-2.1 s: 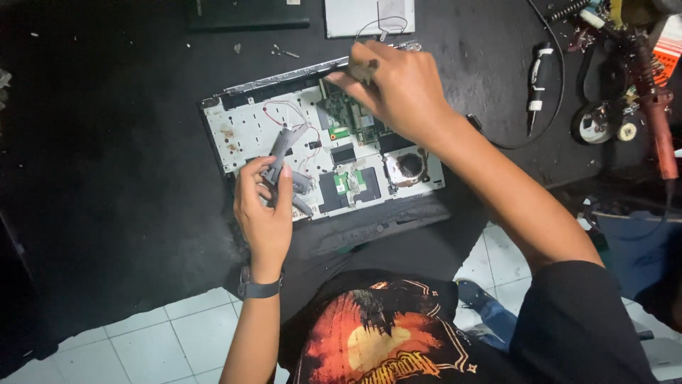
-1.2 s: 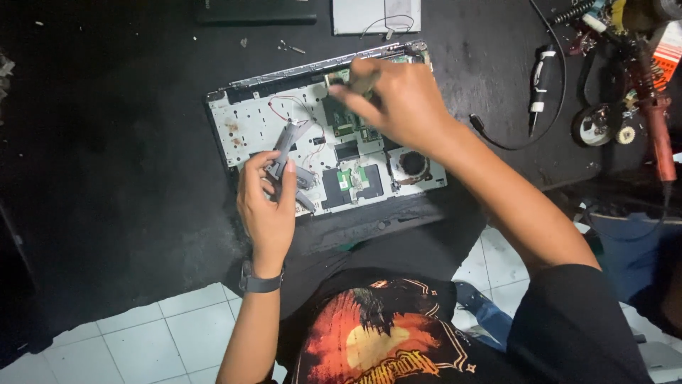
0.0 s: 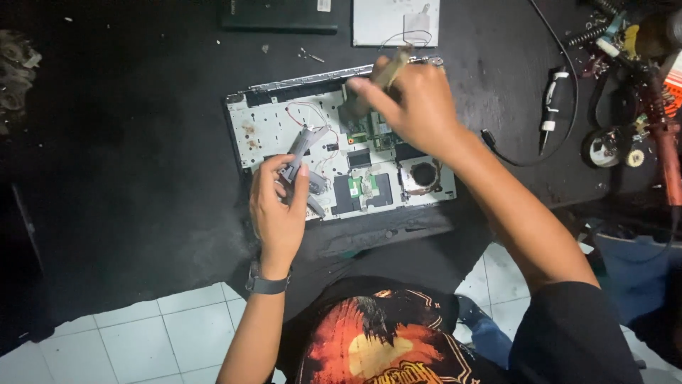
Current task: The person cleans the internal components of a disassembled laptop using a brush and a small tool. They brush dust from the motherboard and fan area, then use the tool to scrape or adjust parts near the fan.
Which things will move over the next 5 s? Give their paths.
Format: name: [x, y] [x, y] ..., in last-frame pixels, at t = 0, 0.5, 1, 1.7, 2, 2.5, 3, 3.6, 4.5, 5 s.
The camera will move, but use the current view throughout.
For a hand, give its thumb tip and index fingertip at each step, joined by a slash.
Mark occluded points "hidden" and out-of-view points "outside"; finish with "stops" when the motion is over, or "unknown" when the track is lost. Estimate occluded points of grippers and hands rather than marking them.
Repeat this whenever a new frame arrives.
wooden-handled paintbrush: [382, 81] [387, 70] [394, 62] [392, 60] [402, 67] [397, 80] [393, 69] [398, 59] [394, 63] [401, 78]
right hand: [359, 79]/[369, 94] [368, 61]/[368, 90] [376, 55]/[377, 85] [373, 54]/[375, 83] [384, 55]/[388, 82] [372, 80]/[386, 83] [376, 60]/[375, 76] [379, 55]/[378, 75] [376, 60]/[374, 80] [387, 69]/[392, 89]

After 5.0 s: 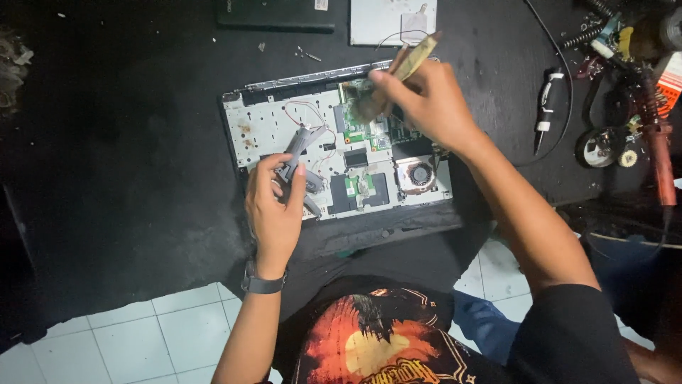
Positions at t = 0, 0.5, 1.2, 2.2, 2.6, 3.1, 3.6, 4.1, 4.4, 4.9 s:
wooden-handled paintbrush: [396, 77] [460, 68] [478, 80] [485, 81] stops
black and white screwdriver: [547, 109] [547, 109] [547, 109] [547, 109] [556, 83] [408, 45] [382, 47] stops
slim L-shaped black speaker: [291, 177] [295, 174] [302, 169] [295, 141] [300, 134] [297, 139] [294, 145] stops
wide L-shaped black speaker: [295, 156] [296, 155] [297, 155] [310, 154] [307, 161] stops
left hand: [300, 170]/[291, 161] [301, 171]/[291, 160] [302, 171]/[290, 160] [306, 169]/[306, 156] [311, 179]/[308, 158] [351, 132]/[338, 86] [353, 133]/[345, 95] stops
right hand: [382, 68]/[387, 88] [429, 65]/[443, 78] [457, 83]/[470, 99] [522, 96]/[577, 99] [545, 103]/[606, 66] [401, 54]/[479, 12] [363, 64]/[430, 15] [362, 65]/[424, 16] [362, 65]/[424, 17] [364, 63]/[430, 14]

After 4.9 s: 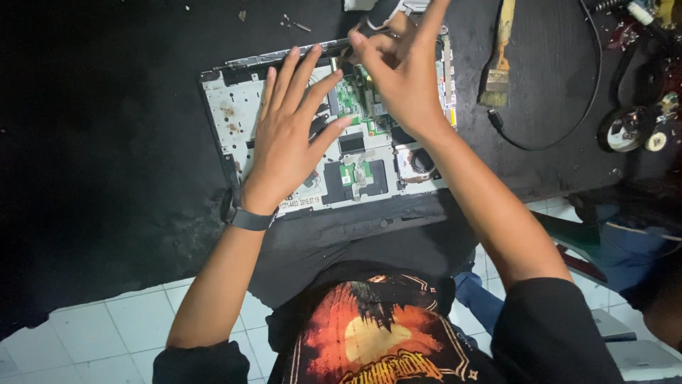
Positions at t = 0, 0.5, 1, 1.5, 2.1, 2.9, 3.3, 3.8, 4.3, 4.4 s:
black and white screwdriver: [377, 17] [581, 35] [542, 83] [539, 80] [536, 81] [532, 81] [528, 79] [525, 91] stops
slim L-shaped black speaker: [250, 143] [250, 143] [250, 143] [250, 143] [250, 143] [250, 143] [267, 137] [251, 131] [206, 168] [205, 171]
wide L-shaped black speaker: [318, 124] [318, 124] [318, 124] [318, 124] [318, 124] [318, 124] [318, 124] [292, 148] [359, 94] [382, 87]
left hand: [349, 117]/[343, 70] [285, 100]/[283, 66] [261, 156]/[260, 147] [288, 154]/[272, 119] [290, 144]/[275, 119] [289, 142]/[276, 123] [290, 145]/[275, 123] [265, 129]/[252, 121] [210, 159]/[199, 141] [214, 170]/[210, 151]
right hand: [360, 32]/outside [550, 40]/outside [517, 99]/[554, 47] [514, 97]/[553, 40] [511, 100]/[549, 40] [518, 89]/[545, 48] [510, 85]/[514, 71] [323, 135]/[299, 118] [385, 108]/[406, 76] [405, 89]/[422, 58]

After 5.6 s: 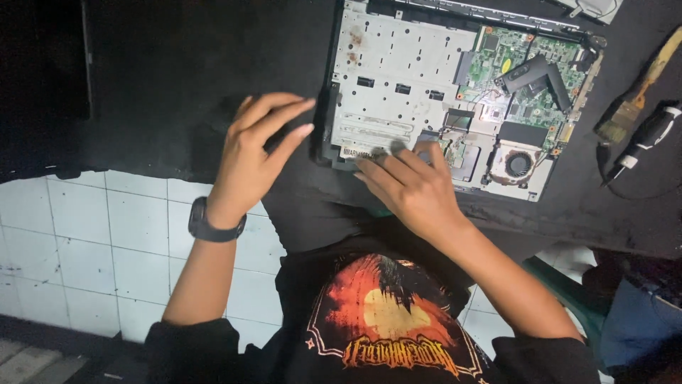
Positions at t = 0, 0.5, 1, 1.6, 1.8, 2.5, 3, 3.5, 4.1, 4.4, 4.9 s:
slim L-shaped black speaker: [327, 151] [324, 150] [324, 149] [329, 110] [329, 109] [327, 144] stops
wide L-shaped black speaker: [541, 75] [541, 75] [541, 75] [525, 78] [523, 80] [585, 200] [609, 215] [608, 217] [618, 225] [613, 207] [605, 202]
left hand: [309, 129]/[318, 105] [325, 124]/[329, 94] [325, 120]/[332, 91] [381, 162]/[388, 150] [383, 163]/[390, 151] [518, 187]/[534, 164] [581, 199]/[584, 188] [583, 191]/[585, 189] [583, 198]/[586, 197] [579, 193]/[574, 197] [559, 187]/[553, 191]
right hand: [364, 171]/[361, 165] [355, 170]/[359, 159] [360, 176]/[360, 159] [528, 87]/[536, 61] [533, 85]/[550, 69] [563, 204]/[584, 179] [569, 215]/[600, 194] [575, 217]/[610, 192] [588, 208]/[604, 201] [580, 201]/[594, 195] [574, 192]/[580, 191]

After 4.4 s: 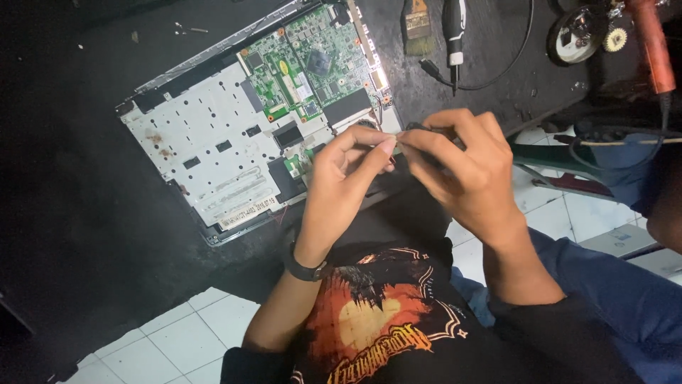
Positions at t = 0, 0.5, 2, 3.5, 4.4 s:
wide L-shaped black speaker: [422, 137] [422, 130] [404, 100] [398, 104] [398, 107]
left hand: [388, 144]/[394, 146] [384, 142]/[386, 146] [368, 141]/[354, 124] stops
right hand: [405, 143]/[407, 134] [400, 135]/[402, 133] [405, 103]/[401, 105] [396, 105]/[388, 103] [394, 104]/[388, 101]

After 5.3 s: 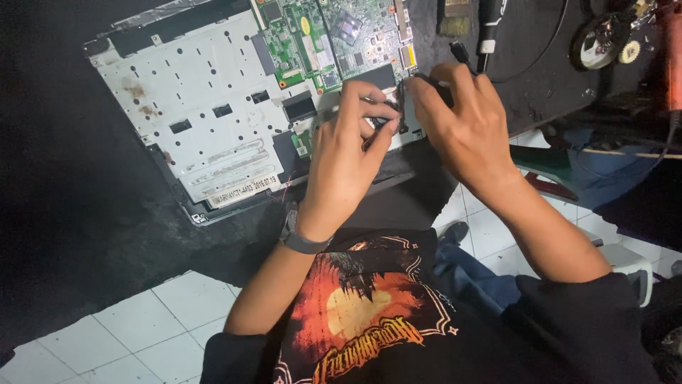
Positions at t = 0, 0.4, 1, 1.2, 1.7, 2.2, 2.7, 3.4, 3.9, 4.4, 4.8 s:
wide L-shaped black speaker: [435, 90] [436, 86] [436, 77] [420, 117] [416, 121] [415, 121] [417, 121] [418, 127] stops
left hand: [392, 122]/[380, 106] [394, 122]/[381, 107] [361, 145]/[389, 137] [386, 154]/[389, 129] [379, 148]/[381, 126] [382, 149]/[382, 126] [377, 148]/[383, 125] [300, 189]/[298, 169] [269, 202]/[241, 154] [259, 200]/[233, 151] [258, 199]/[233, 147]
right hand: [425, 84]/[414, 77] [421, 85]/[414, 78] [429, 91]/[435, 67] [430, 100]/[439, 78] [421, 102]/[446, 82] [420, 102]/[447, 84] [412, 110]/[441, 87] [390, 148]/[422, 91] [393, 150]/[423, 90] [390, 158]/[417, 92] [396, 147]/[417, 104]

